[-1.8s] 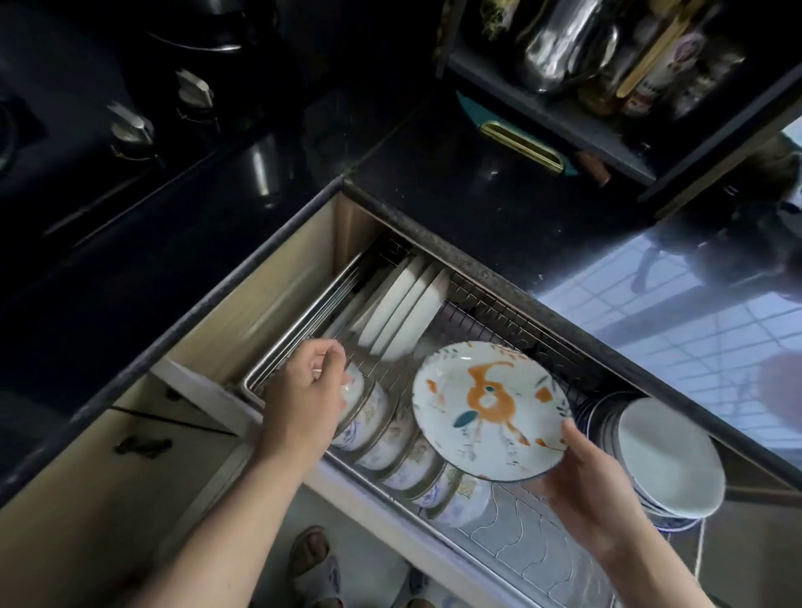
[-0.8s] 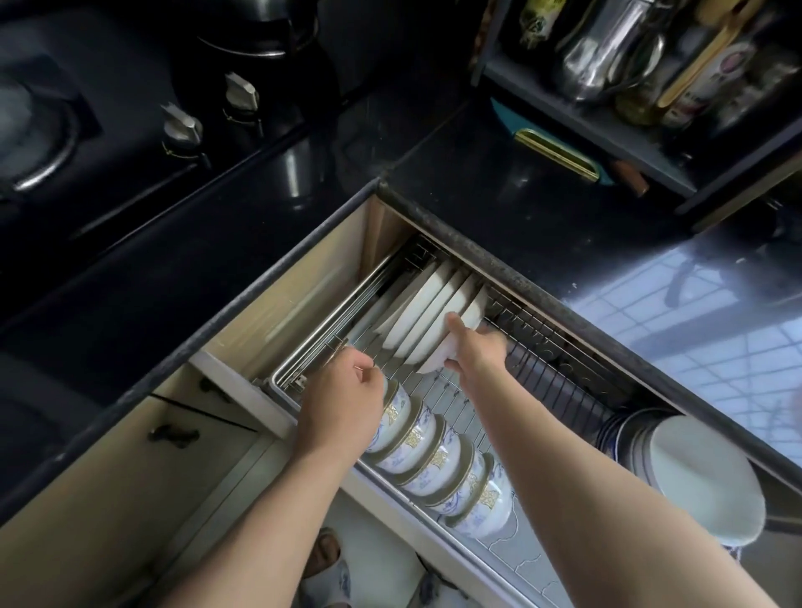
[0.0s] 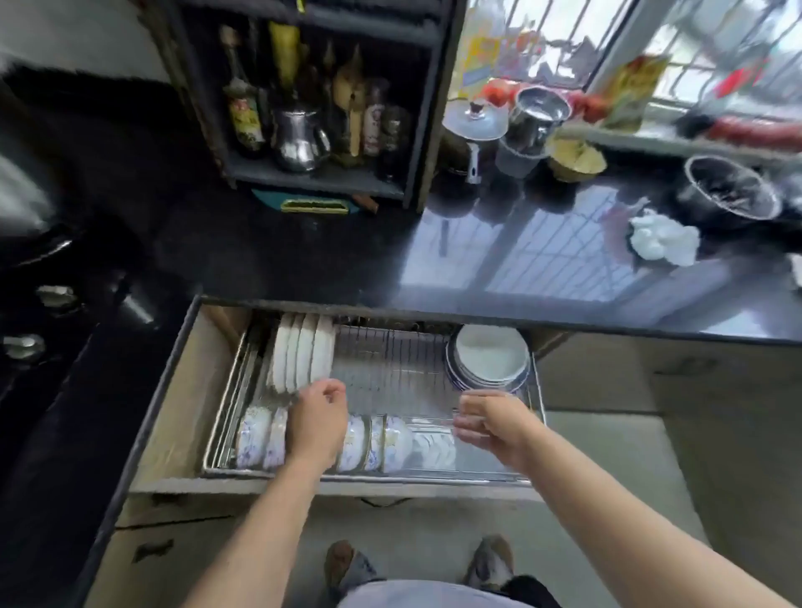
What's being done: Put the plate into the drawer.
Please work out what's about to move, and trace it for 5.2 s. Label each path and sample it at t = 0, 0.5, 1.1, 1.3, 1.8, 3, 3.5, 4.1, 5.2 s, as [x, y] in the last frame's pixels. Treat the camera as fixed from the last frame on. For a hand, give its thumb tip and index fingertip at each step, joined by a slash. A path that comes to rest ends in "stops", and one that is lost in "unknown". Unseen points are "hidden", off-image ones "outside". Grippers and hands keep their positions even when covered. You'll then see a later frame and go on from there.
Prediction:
left hand: [339, 391]/[350, 387] outside outside outside outside outside outside outside outside
right hand: [461, 406]/[458, 401] outside outside outside outside outside outside outside outside

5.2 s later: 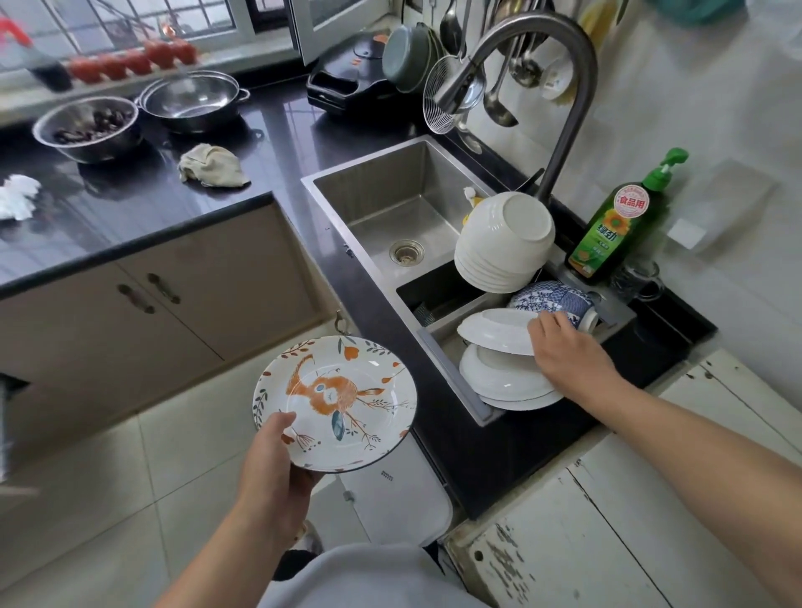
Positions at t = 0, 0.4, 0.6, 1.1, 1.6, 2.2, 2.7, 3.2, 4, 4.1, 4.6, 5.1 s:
white plate with orange animal pattern: [335, 402] [278, 411] [146, 467] outside outside outside outside outside outside outside outside outside
white plate with orange animal pattern: [506, 331] [474, 307] [332, 389] outside outside outside outside outside outside outside outside outside
left hand: [299, 417]/[299, 405] [228, 444]/[234, 424] [81, 520]/[89, 495] outside outside outside outside outside outside outside outside outside
right hand: [560, 344]/[548, 336] [488, 352]/[501, 320] [338, 426]/[339, 390] outside outside outside outside outside outside outside outside outside

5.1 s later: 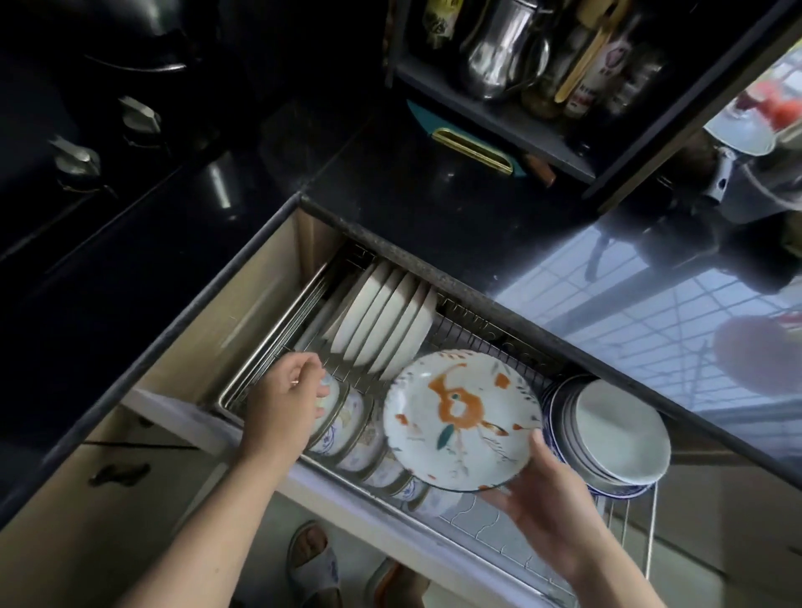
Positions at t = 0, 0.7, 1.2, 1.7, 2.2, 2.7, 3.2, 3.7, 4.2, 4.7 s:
white plate with orange animal pattern: [462, 420] [430, 351] [422, 337] [414, 342] stops
left hand: [315, 357]/[326, 356] [305, 371]/[322, 369] [304, 378]/[326, 378] [381, 400]/[388, 426] outside unknown
right hand: [528, 430]/[489, 423] [425, 350]/[437, 365] [407, 333]/[431, 343] [513, 459]/[508, 457] outside unknown

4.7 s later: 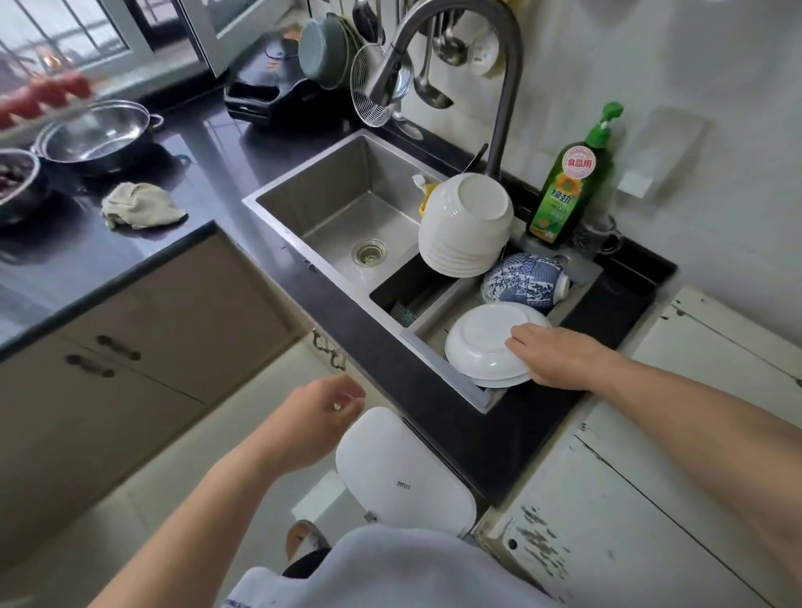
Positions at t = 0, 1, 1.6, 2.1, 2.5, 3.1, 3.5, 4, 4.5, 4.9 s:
white plate with orange animal pattern: [496, 340] [469, 356] [354, 398] [346, 407] [315, 412] outside outside outside outside outside
white plate with orange animal pattern: [501, 361] [501, 361] [501, 361] [505, 339] [508, 314] [102, 516] outside outside outside outside
left hand: [359, 397]/[365, 397] [399, 385]/[413, 389] [327, 415]/[329, 407] [321, 421]/[323, 414] [291, 441]/[291, 427] outside outside outside outside outside
right hand: [533, 360]/[520, 350] [476, 402]/[482, 371] [529, 382]/[494, 339] [540, 347]/[528, 337] [525, 352]/[529, 327] [123, 559]/[123, 517] outside outside outside outside

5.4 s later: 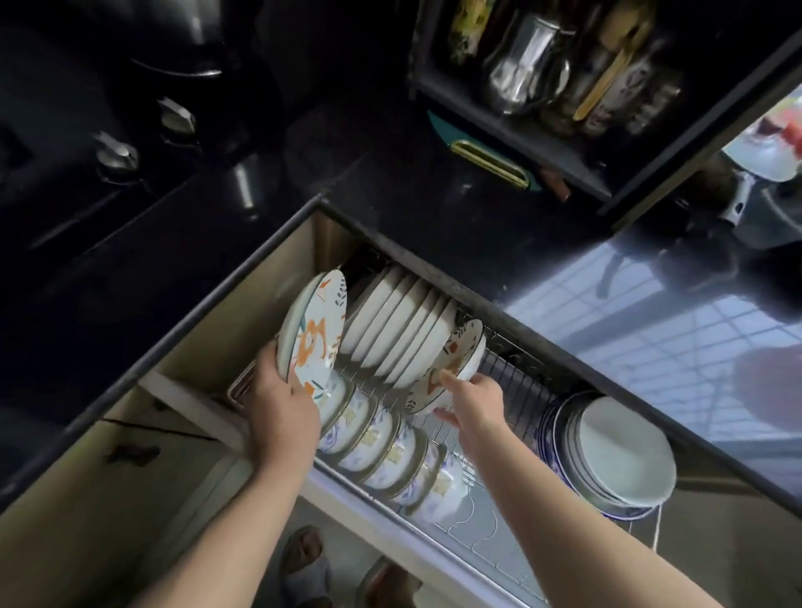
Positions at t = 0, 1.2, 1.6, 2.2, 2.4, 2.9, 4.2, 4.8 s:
white plate with orange animal pattern: [313, 336] [324, 350] [378, 380] [543, 430] [514, 403] [460, 369] [441, 382] [445, 380]
left hand: [286, 370]/[287, 342] [288, 367]/[292, 350] [334, 385]/[334, 375] [330, 406]/[323, 424] stops
right hand: [437, 372]/[454, 376] [429, 371]/[443, 367] [475, 388]/[427, 392] [577, 438]/[550, 436] [517, 410]/[509, 413] [443, 362]/[460, 368] [459, 337]/[459, 348] [460, 331]/[459, 335]

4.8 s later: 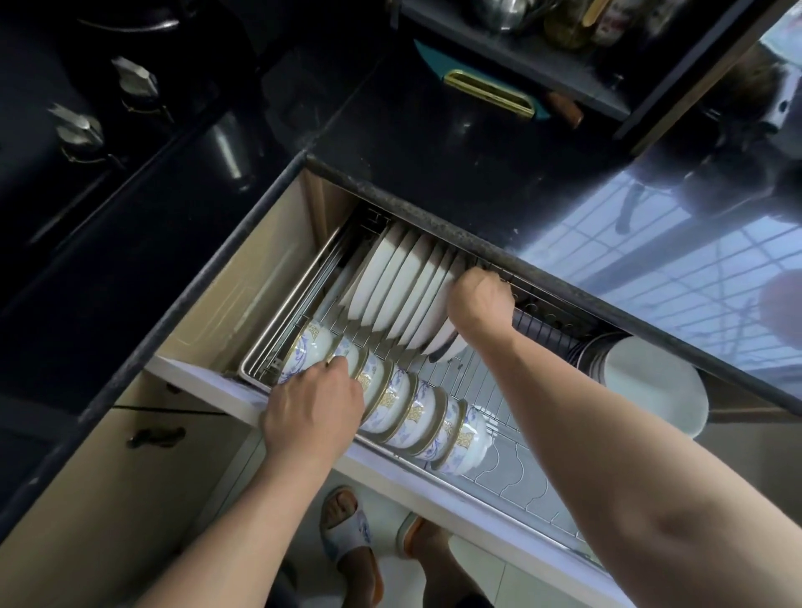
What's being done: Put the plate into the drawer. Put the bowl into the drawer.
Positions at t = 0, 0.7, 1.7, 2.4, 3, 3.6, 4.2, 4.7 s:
white plate with orange animal pattern: [459, 335] [466, 337] outside hidden hidden hidden hidden hidden
left hand: [340, 373]/[338, 394] [344, 375]/[339, 396] outside unknown
right hand: [470, 284]/[469, 288] [472, 292]/[470, 297] outside unknown

